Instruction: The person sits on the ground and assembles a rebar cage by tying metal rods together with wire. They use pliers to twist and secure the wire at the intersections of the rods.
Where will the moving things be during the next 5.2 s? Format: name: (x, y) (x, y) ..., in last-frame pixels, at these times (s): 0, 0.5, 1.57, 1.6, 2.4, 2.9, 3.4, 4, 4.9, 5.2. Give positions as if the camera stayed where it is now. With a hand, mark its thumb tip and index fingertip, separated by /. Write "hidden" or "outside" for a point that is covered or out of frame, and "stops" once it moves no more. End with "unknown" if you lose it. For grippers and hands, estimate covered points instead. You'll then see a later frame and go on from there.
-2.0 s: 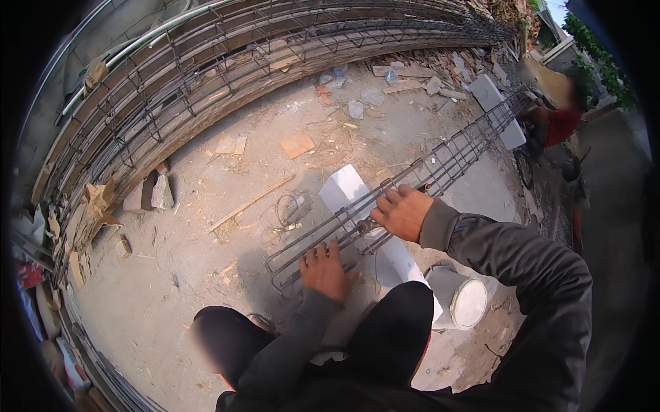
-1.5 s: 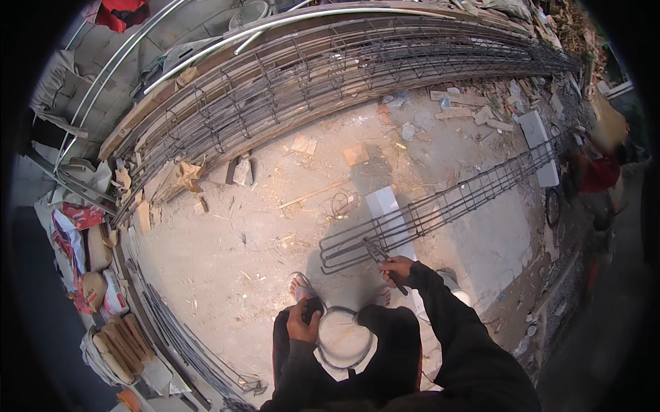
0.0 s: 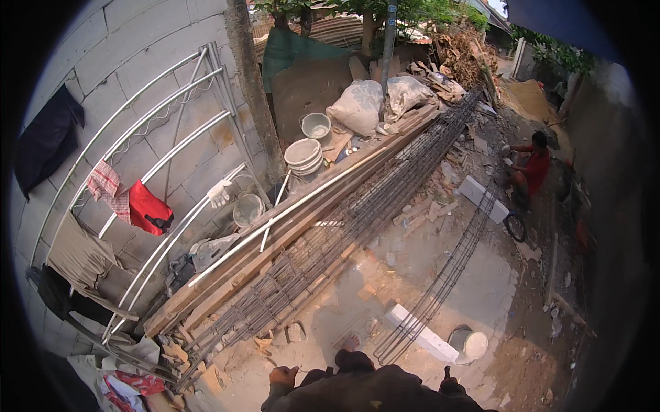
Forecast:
long-handled metal pliers: (448, 375) (390, 352) (433, 291) (437, 287) (448, 288) stops
short piece of tie wire: hidden hidden hidden hidden hidden (416, 273) (383, 280) (406, 314) (377, 321) (385, 317)
left hand: (298, 368)/(291, 375) (264, 320)/(253, 324) (426, 235)/(423, 235) (426, 237)/(423, 237) (438, 241)/(432, 239) (420, 263)/(414, 259) (392, 275)/(390, 276) (411, 317)/(412, 309) (395, 329)/(402, 327) (392, 324)/(401, 324)
right hand: (442, 386)/(447, 379) (383, 361)/(386, 359) (427, 289)/(424, 296) (431, 284)/(428, 291) (435, 255)/(430, 261) (415, 283)/(407, 287) (381, 295)/(383, 295) (402, 312)/(405, 314) (372, 319)/(376, 318) (381, 317)/(384, 315)

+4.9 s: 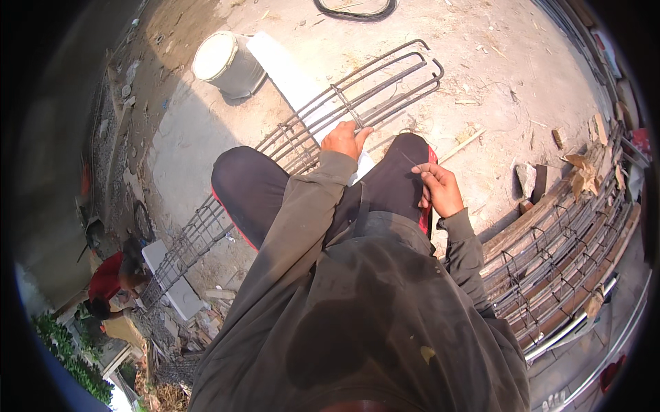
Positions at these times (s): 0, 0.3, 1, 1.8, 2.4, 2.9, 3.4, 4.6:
short piece of tie wire: (412, 164) (387, 166) (367, 138) (372, 136) (366, 136) (366, 136) (370, 121) (378, 130)
left hand: (370, 130)/(353, 129) (374, 144)/(350, 138) (373, 134)/(355, 136) (370, 134)/(361, 130) (367, 135)/(356, 126) (365, 137)/(356, 130) (372, 133)/(360, 129) (380, 135)/(368, 130)
right hand: (424, 173)/(413, 172) (397, 170)/(389, 171) (374, 143)/(367, 140) (376, 140)/(370, 140) (370, 135)/(364, 138) (376, 141)/(376, 141) (384, 112)/(380, 107) (393, 145)/(392, 135)

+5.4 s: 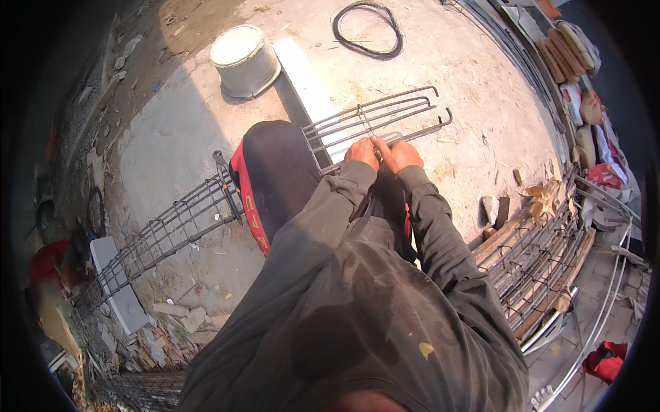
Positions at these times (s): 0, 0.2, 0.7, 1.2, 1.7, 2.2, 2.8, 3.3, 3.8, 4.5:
long-handled metal pliers: (227, 186) (227, 186) (227, 186) (227, 186) (227, 186) (186, 202) (177, 188) (164, 141) (373, 76) (414, 179)
left hand: (375, 151)/(372, 147) (377, 150)/(376, 143) (378, 147)/(372, 149) (378, 143)/(372, 145) (390, 142)/(381, 143) (402, 152)/(394, 151) (398, 146)/(390, 145) (380, 121)/(374, 121) (385, 137)/(376, 139) (382, 139)/(372, 143)
right hand: (377, 139)/(390, 157) (383, 143)/(394, 152) (386, 169)/(387, 169) (385, 154)/(387, 153) (218, 181)/(222, 171) (235, 207)/(231, 186) (231, 170)/(233, 165) (185, 158)/(201, 157) (565, 103)/(538, 93) (441, 185)/(439, 180)

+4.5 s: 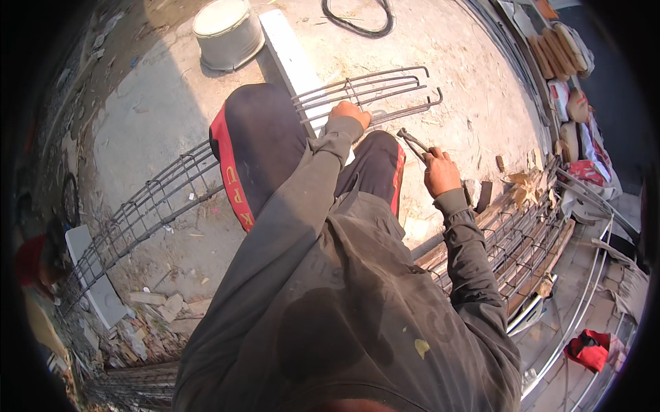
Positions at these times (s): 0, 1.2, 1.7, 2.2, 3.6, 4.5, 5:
long-handled metal pliers: (419, 148) (406, 124) (392, 131) (392, 127) (363, 153) (367, 134) (371, 134)
left hand: (369, 115)/(358, 119) (367, 114)/(357, 117) (365, 113)/(356, 118) (365, 114)/(360, 126) (360, 117)/(351, 127) (357, 100)/(348, 114) (357, 102)/(345, 110)
right hand: (428, 164)/(426, 159) (412, 137)/(414, 112) (404, 140)/(407, 138) (402, 138)/(413, 146) (363, 172)/(368, 163) (368, 153)/(374, 134) (383, 152)/(380, 130)

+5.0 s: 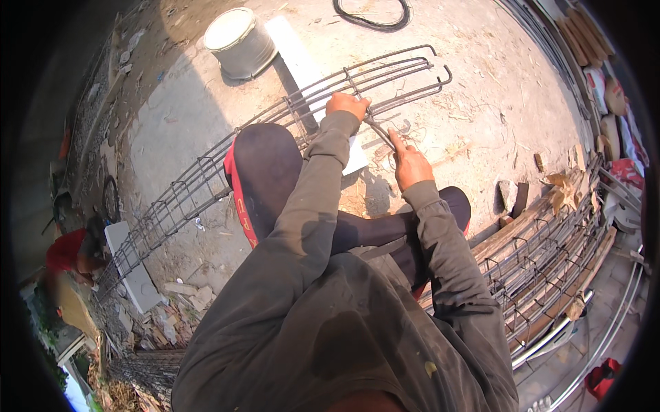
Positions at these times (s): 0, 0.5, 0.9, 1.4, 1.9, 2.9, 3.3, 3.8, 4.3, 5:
long-handled metal pliers: (384, 135) (393, 131) (391, 127) (381, 138) (385, 154) (398, 139) (396, 149) (397, 143) (399, 150) (402, 147)
left hand: (369, 101)/(359, 110) (369, 102)/(359, 112) (372, 103)/(362, 110) (372, 102)/(362, 111) (372, 108)/(360, 114) (377, 109)/(365, 114) (379, 107)/(367, 117) (380, 109)/(365, 114) (382, 107)/(368, 114) (384, 106)/(378, 104)
right hand: (398, 154)/(393, 130) (413, 154)/(404, 125) (418, 150)/(400, 120) (388, 160)/(392, 145) (379, 167)/(388, 161) (410, 161)/(422, 147) (395, 169)/(401, 176) (405, 165)/(418, 151) (394, 179)/(412, 168) (398, 172)/(407, 162)

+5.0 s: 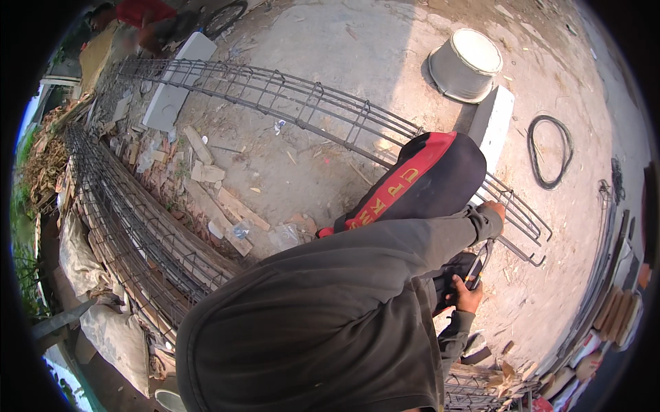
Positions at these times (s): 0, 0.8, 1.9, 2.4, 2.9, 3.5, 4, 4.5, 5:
long-handled metal pliers: (478, 266) (480, 263) (483, 279) (443, 348) outside (403, 182) (333, 124) (379, 117) (396, 97)
long rebar cage with hooked ends: (299, 101) (299, 101) (299, 101) (299, 101) (299, 101) (299, 101) (299, 101) (252, 84) (260, 70)
left hand: (495, 230)/(492, 223) (496, 228)/(492, 220) (492, 246)/(494, 223) (447, 340)/(425, 339) (428, 397)/(397, 408) (177, 84)/(177, 112) (240, 83)/(243, 101) (300, 84)/(298, 95) (319, 74)/(314, 75)
right hand: (461, 277)/(469, 275) (463, 274)/(478, 272) (479, 281)/(473, 276) (432, 368)/(422, 360) outside (347, 244)/(384, 198) (325, 133)/(337, 138) (380, 117)/(389, 125) (400, 96)/(407, 102)

